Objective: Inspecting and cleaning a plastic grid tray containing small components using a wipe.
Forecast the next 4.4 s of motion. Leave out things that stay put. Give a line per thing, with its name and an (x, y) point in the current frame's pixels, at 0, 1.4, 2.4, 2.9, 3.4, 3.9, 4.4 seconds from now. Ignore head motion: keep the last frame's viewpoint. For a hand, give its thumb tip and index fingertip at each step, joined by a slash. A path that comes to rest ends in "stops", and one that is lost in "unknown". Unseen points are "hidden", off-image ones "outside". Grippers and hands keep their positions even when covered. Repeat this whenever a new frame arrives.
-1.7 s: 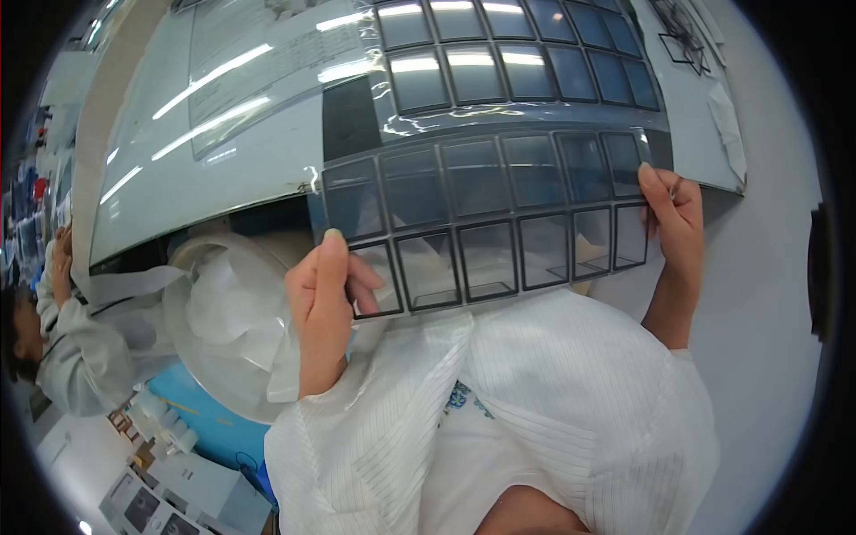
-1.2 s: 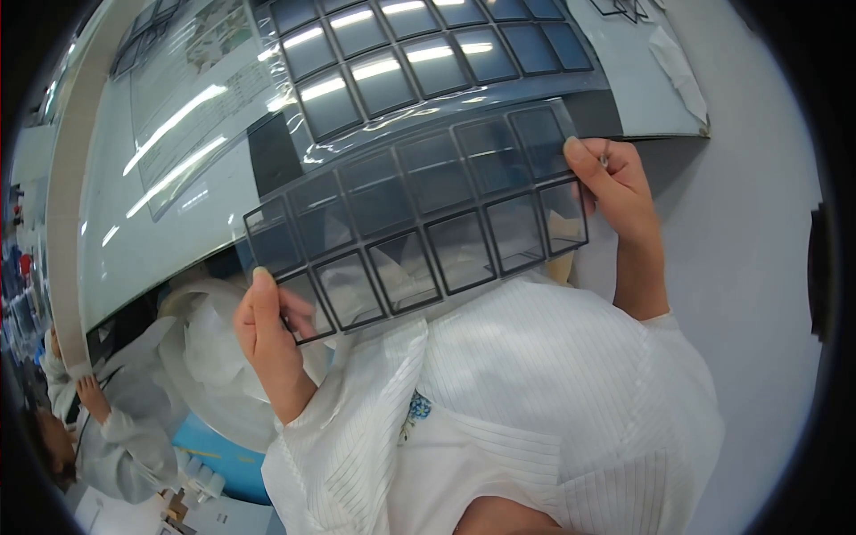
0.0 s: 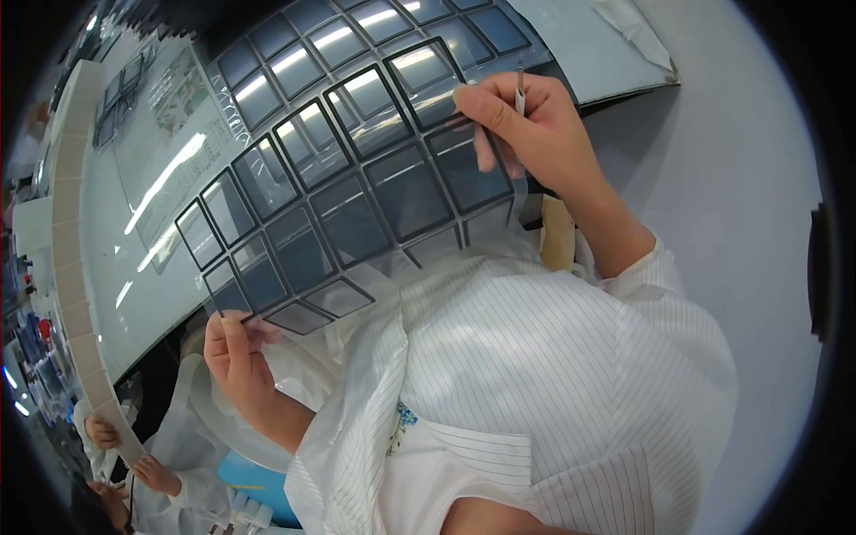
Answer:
clear plastic sheet with black grid frames: (348, 214) (344, 216) (342, 204) (365, 199) (350, 204) (299, 209) (198, 195)
small metal blade tool: (520, 102) (529, 75) (529, 42) (534, 40) (516, 42) (478, 15) outside
left hand: (224, 322)/(239, 311) (241, 313)/(253, 319) (271, 295)/(285, 300) (256, 290)/(282, 303) (248, 292)/(271, 305) (213, 310)/(239, 316) (148, 281)/(169, 285)
right hand: (460, 91)/(460, 125) (475, 68)/(498, 108) (483, 44)/(504, 81) (485, 40)/(507, 77) (467, 48)/(496, 85) (416, 19)/(464, 61) (256, 20)/(318, 29)

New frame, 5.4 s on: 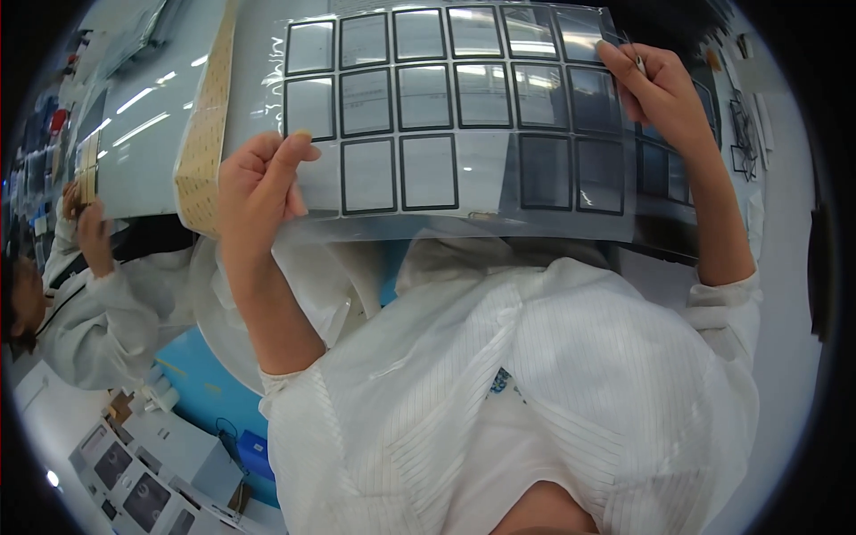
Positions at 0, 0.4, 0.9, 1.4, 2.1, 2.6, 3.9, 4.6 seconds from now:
clear plastic sheet with black grid frames: (452, 110) (452, 116) (464, 123) (491, 111) (495, 124) (430, 136) (353, 120) (398, 126)
small metal blade tool: (639, 63) (635, 60) (649, 71) (673, 69) (651, 73) (581, 64) outside (607, 33)
white wipe: (754, 221) (754, 221) (754, 221) (754, 221) (754, 221) (754, 221) (754, 221) (760, 249)
left hand: (302, 134)/(308, 160) (304, 139)/(310, 167) (319, 137)/(321, 169) (333, 123)/(327, 169) (303, 136)/(301, 181) (240, 169)/(248, 210) (225, 180)/(226, 219) (255, 172)/(242, 186)
right hand: (604, 48)/(627, 93) (601, 49)/(623, 93) (616, 60)/(633, 100) (639, 55)/(651, 97) (608, 53)/(635, 107) (542, 64)/(573, 91) (561, 8)/outside (752, 212)/(754, 216)

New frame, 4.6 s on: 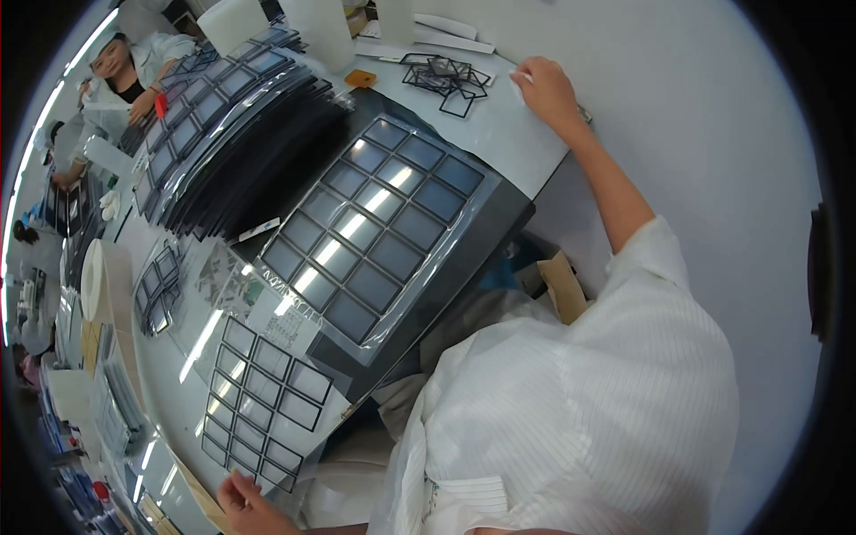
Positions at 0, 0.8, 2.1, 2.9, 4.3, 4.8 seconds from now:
clear plastic sheet with black grid frames: (263, 401) (248, 442) (244, 438) stops
white wipe: (532, 91) (353, 434) (282, 401) (273, 397) (285, 381) (289, 377)
left hand: (236, 471)/(241, 478) (361, 430)/(343, 417) (325, 406)/(302, 397) (322, 409)/(303, 397) (327, 401)/(297, 379) (324, 398)/(288, 389)
right hand: (507, 78)/(516, 73) (338, 411)/(336, 399) (329, 368)/(310, 372) (314, 371)/(292, 372) (322, 356)/(294, 358) (329, 351)/(297, 380)

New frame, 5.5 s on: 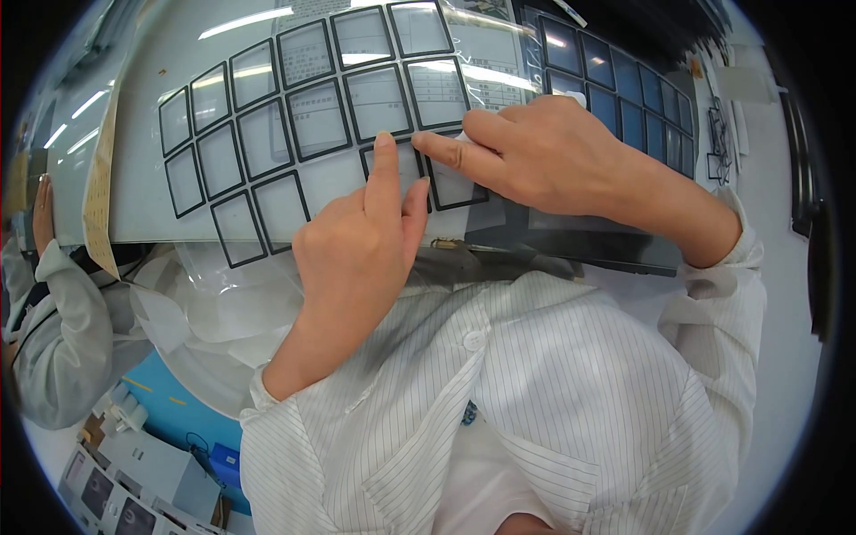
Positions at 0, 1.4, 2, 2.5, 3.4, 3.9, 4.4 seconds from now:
white wipe: (465, 136) (404, 137) (421, 129) (421, 136) (416, 134) (419, 136) (415, 143)
right hand: (474, 160)/(422, 138) (423, 130)/(423, 121) (428, 120)/(424, 115) (428, 139)/(433, 124) (427, 140)/(427, 125) (438, 132)/(429, 120) (444, 138)/(422, 129)

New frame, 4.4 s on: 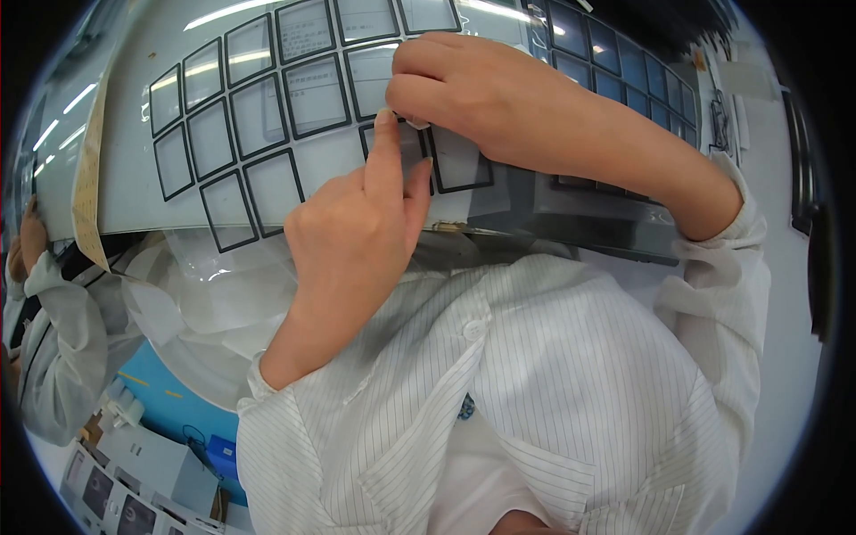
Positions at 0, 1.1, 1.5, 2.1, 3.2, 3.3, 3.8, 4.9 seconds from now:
clear plastic sheet with black grid frames: (309, 112) (309, 112) (308, 114) (308, 117) (314, 129) stops
white wipe: (413, 122) (432, 102) (415, 118) (494, 140) (492, 145) stops
left hand: (406, 169)/(394, 111) (409, 172)/(386, 125) (405, 173)/(394, 118) (407, 172)/(393, 119) (413, 187)/(388, 139) stops
right hand: (443, 117)/(421, 107) (439, 103)/(443, 90) (434, 118)/(434, 106) (434, 117)/(451, 109) (425, 128)/(437, 119) (421, 134)/(430, 123) (428, 130)/(442, 124) (431, 132)/(439, 124)

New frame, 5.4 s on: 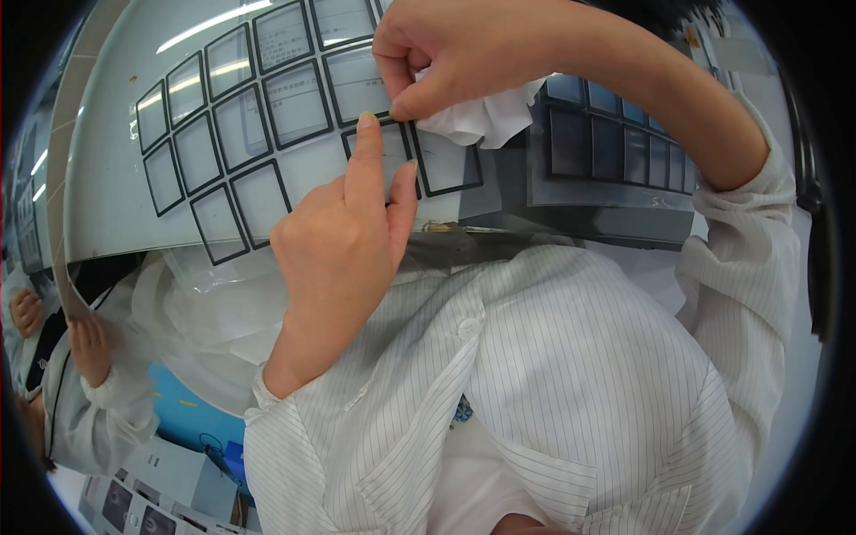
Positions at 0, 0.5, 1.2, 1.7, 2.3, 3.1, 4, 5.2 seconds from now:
white wipe: (481, 118) (475, 113) (476, 108) (480, 108) (478, 110) (482, 114) (403, 111) (410, 72)
left hand: (400, 171)/(370, 124) (397, 168)/(364, 119) (390, 164)/(370, 112) (396, 164)/(375, 110) (394, 166)/(369, 113) (397, 169)/(367, 118) (397, 160)/(384, 99) (399, 164)/(407, 114)
right hand: (406, 108)/(421, 101) (397, 107)/(416, 97) (406, 95)/(420, 80) (420, 91)/(423, 86) (403, 102)/(422, 97) (416, 95)/(429, 87) (422, 94)/(416, 89) (444, 75)/(447, 64)

